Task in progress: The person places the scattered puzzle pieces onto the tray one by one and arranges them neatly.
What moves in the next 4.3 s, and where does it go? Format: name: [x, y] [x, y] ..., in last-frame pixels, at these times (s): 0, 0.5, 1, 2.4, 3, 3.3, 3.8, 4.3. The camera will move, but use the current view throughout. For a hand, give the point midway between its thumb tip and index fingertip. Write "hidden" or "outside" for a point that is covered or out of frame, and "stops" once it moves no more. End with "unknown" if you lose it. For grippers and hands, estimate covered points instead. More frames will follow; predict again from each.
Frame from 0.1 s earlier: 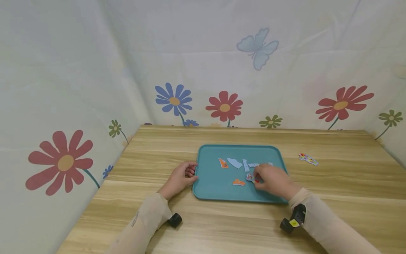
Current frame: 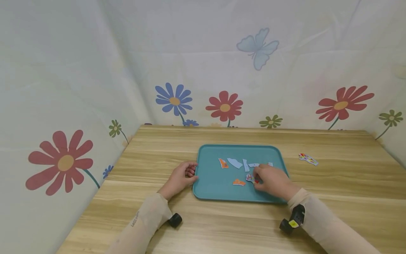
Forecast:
right hand: [251, 180] [250, 180] [254, 172] [281, 153] [290, 156] [293, 155] [299, 156] [300, 157]

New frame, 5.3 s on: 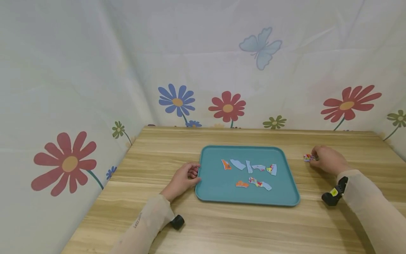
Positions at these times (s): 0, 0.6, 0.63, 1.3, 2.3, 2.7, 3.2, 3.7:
multicolored patterned puzzle piece: [311, 158] [314, 157] [314, 157] [307, 155] [288, 169] [279, 174] [276, 180] hidden
right hand: [305, 158] [306, 158] [306, 157] [299, 157] [282, 170] [274, 174] [271, 180] unknown

